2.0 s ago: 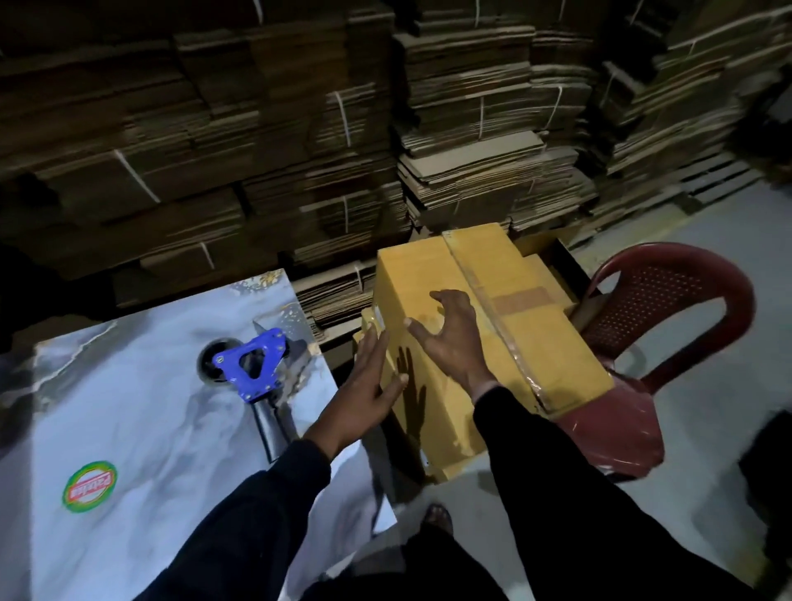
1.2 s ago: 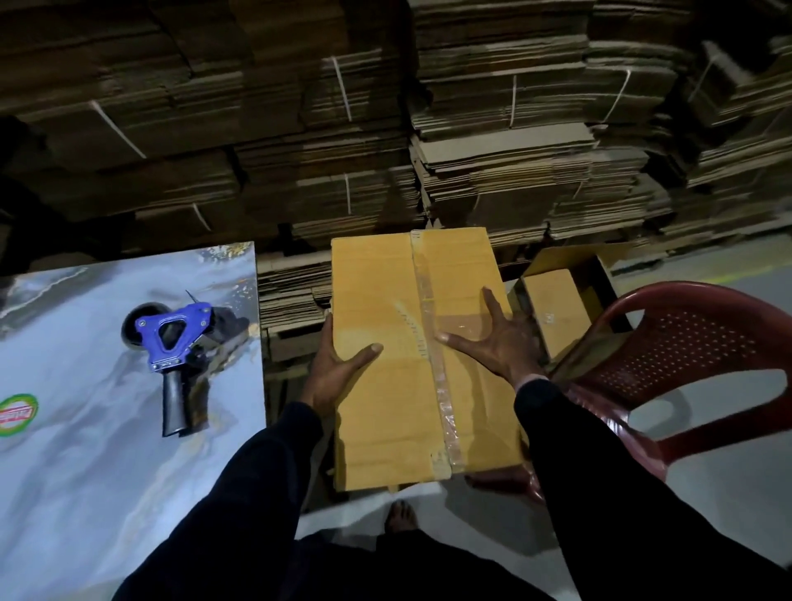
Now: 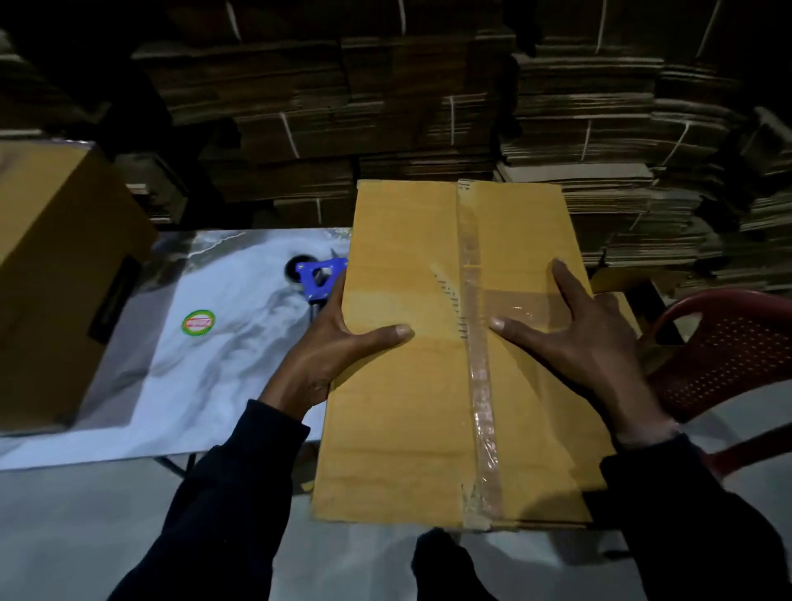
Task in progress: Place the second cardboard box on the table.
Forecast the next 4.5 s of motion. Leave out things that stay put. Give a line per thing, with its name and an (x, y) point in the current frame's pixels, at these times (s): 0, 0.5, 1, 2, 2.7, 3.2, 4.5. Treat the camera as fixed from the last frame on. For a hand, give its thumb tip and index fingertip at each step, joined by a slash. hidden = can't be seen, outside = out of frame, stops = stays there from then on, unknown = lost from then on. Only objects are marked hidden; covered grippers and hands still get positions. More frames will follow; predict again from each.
yellow-brown cardboard box with old tape strips: (470, 347) (212, 443) (122, 365) (157, 289) (173, 289) (172, 284) (178, 285)
left hand: (406, 334)/(379, 270) (125, 420)/(86, 323) (40, 367)/(0, 298) (116, 277)/(79, 244) (167, 203)/(166, 185) (165, 200)/(166, 184) (184, 210)/(182, 182)
right hand: (496, 314)/(561, 258) (258, 388)/(362, 280) (149, 339)/(230, 260) (157, 280)/(234, 232) (159, 279)/(230, 230) (158, 275)/(218, 225) (177, 281)/(223, 233)

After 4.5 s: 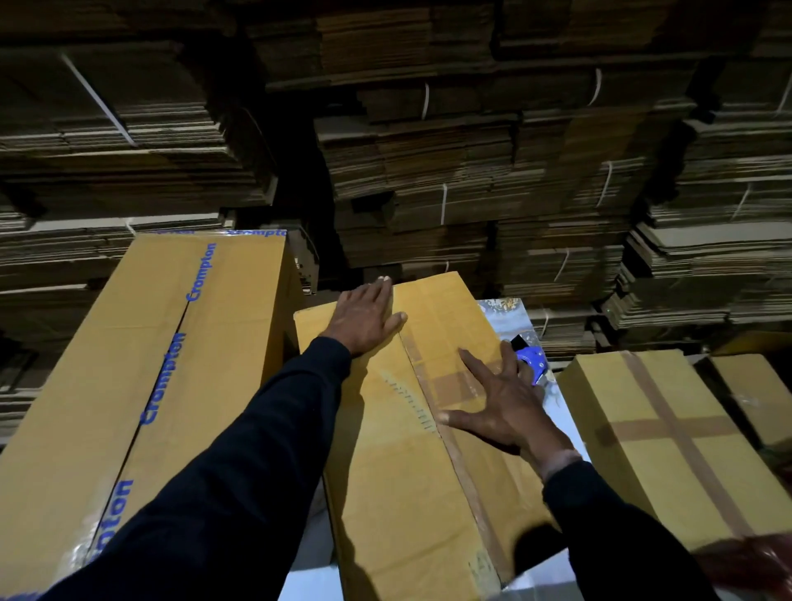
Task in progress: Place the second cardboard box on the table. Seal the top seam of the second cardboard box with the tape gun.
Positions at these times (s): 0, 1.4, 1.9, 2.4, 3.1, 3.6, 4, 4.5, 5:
yellow-brown cardboard box with old tape strips: (431, 415) (441, 420) (443, 424) (437, 423) (411, 398) stops
blue tape gun: (531, 361) hidden (523, 344) (513, 256) (437, 268) (430, 273) (433, 269) (440, 253) (427, 245)
left hand: (402, 314)/(388, 278) (502, 478)/(485, 418) (498, 448)/(476, 394) (441, 364)/(424, 323) (373, 276)/(378, 255) (370, 263)/(373, 257) (376, 264)/(377, 260) (371, 264)/(368, 242) (372, 272)/(366, 268)

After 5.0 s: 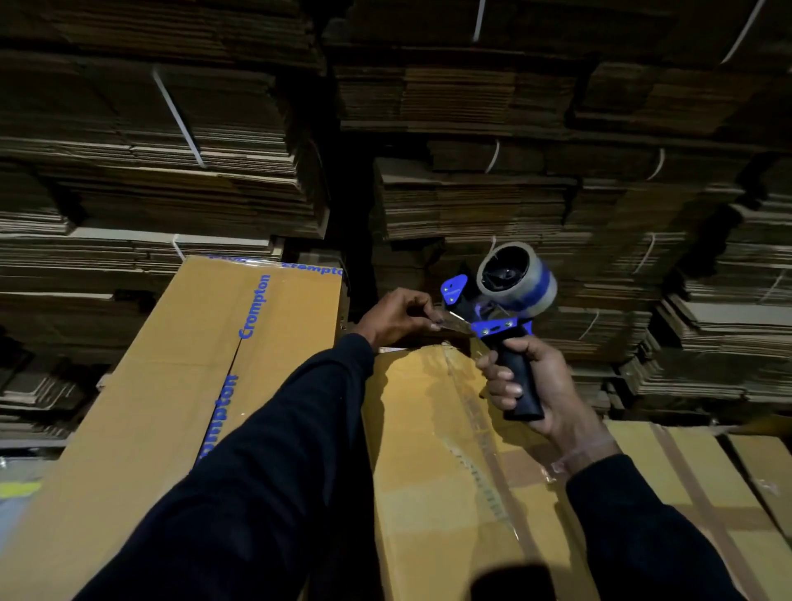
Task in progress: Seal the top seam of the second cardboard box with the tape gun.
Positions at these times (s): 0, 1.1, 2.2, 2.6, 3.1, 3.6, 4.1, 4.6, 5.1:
yellow-brown cardboard box with old tape strips: (483, 471) (483, 471) (483, 471) (483, 471) (483, 471) (492, 502) (492, 499) (491, 496) (491, 502)
blue tape gun: (501, 310) (497, 361) (484, 374) (486, 376) (474, 373) (480, 385) (495, 417) (516, 457) (521, 466)
left hand: (438, 330)/(432, 325) (427, 338)/(426, 335) (423, 320)/(438, 314) (419, 351)/(434, 332) (419, 366)/(435, 348) (430, 355)/(428, 353) (429, 346)/(437, 340) (424, 353)/(439, 338) (454, 370)/(455, 355)
right hand: (501, 344)/(482, 364) (499, 411)/(486, 427) (483, 423)/(471, 438) (484, 426)/(472, 440) (478, 418)/(478, 420) (486, 432)/(483, 435) (505, 472)/(502, 457) (525, 524)/(522, 513) (525, 538)/(526, 519)

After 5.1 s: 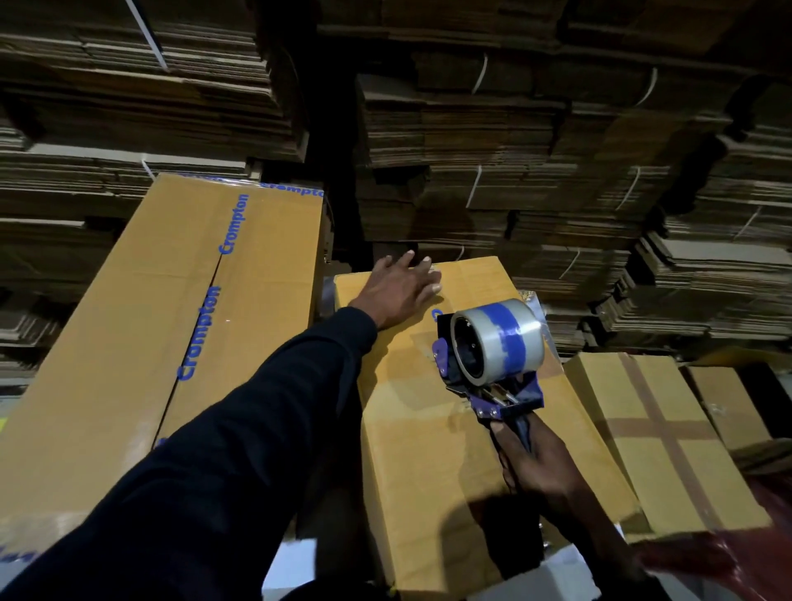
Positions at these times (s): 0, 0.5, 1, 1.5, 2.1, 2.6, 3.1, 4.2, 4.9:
yellow-brown cardboard box with old tape strips: (464, 397) (463, 392) (463, 387) (460, 384) (457, 379) (457, 378) (440, 341) (443, 343) (453, 351)
blue tape gun: (493, 367) (489, 356) (487, 336) (498, 360) (523, 407) (522, 405) (502, 357) (524, 415) (529, 420)
left hand: (434, 285)/(436, 274) (432, 283)/(437, 253) (436, 287)/(440, 258) (438, 283)/(436, 254) (444, 291)/(439, 260) (459, 341)/(469, 309) (444, 336)/(452, 313) (448, 335)/(453, 309) (485, 477)/(468, 385)
right hand: (493, 424)/(495, 412) (494, 410)/(495, 393) (492, 385)/(490, 385) (508, 413)/(506, 399) (533, 474)/(535, 471) (527, 471)/(534, 483) (508, 411)/(515, 421) (538, 482)/(537, 479) (535, 482)/(550, 502)

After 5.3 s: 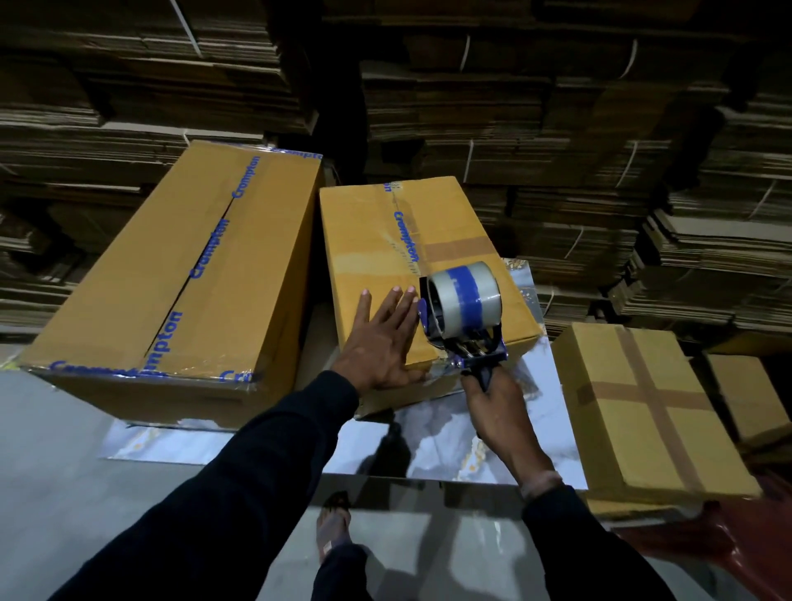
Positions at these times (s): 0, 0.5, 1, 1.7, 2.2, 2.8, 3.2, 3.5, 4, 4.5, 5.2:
blue tape gun: (463, 322) (466, 325) (464, 326) (475, 345) (482, 411) (473, 426) (469, 425) (467, 425) (463, 424) (529, 422) (556, 299)
left hand: (431, 370)/(415, 298) (420, 376)/(445, 298) (422, 368)/(443, 306) (420, 367)/(444, 300) (419, 365)/(447, 304) (413, 383)/(461, 323) unknown
right hand: (467, 375)/(472, 383) (466, 376)/(474, 387) (470, 382)/(478, 395) (481, 408)/(484, 413) (465, 466)/(463, 467) (453, 473)/(457, 478) unknown

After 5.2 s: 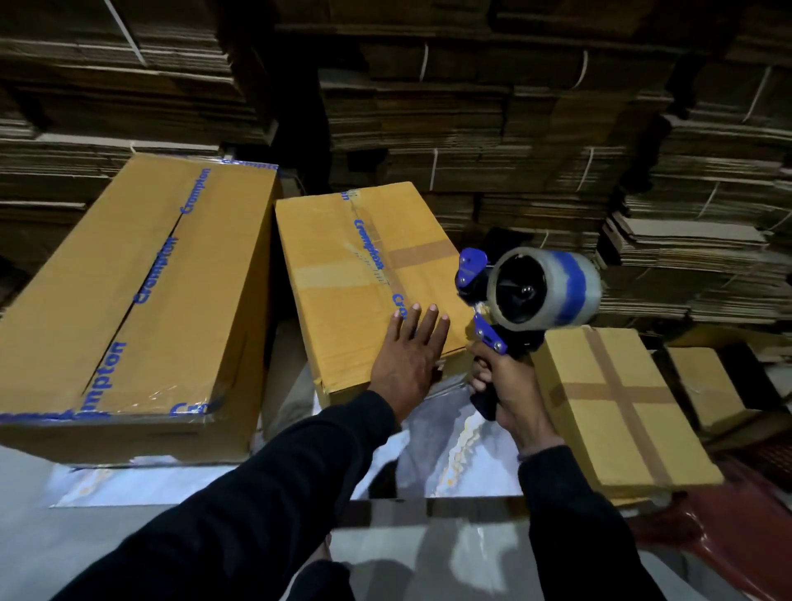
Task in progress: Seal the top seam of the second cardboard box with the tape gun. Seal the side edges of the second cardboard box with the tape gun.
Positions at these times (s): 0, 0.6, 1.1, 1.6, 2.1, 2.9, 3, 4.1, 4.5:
yellow-brown cardboard box with old tape strips: (384, 288) (378, 283) (379, 283) (391, 281) (419, 295) (449, 313) (445, 307) (427, 330) (429, 330)
blue tape gun: (522, 310) (497, 272) (491, 276) (505, 269) (546, 237) (526, 210) (522, 205) (502, 189) (519, 197)
left hand: (444, 365)/(442, 315) (446, 371)/(443, 308) (386, 240)/(375, 214) (367, 196)/(348, 178) (354, 228)/(320, 214) (395, 272)/(358, 248) (421, 265)/(396, 236) (429, 250)/(395, 251) (471, 222)/(460, 208)
right hand: (464, 348)/(485, 361) (456, 315)/(470, 331) (454, 317)/(467, 329) (469, 307)/(480, 317) (525, 279)/(538, 282) (522, 253)/(542, 259) (519, 249)/(539, 255) (493, 223)/(501, 232) (510, 228)/(516, 233)

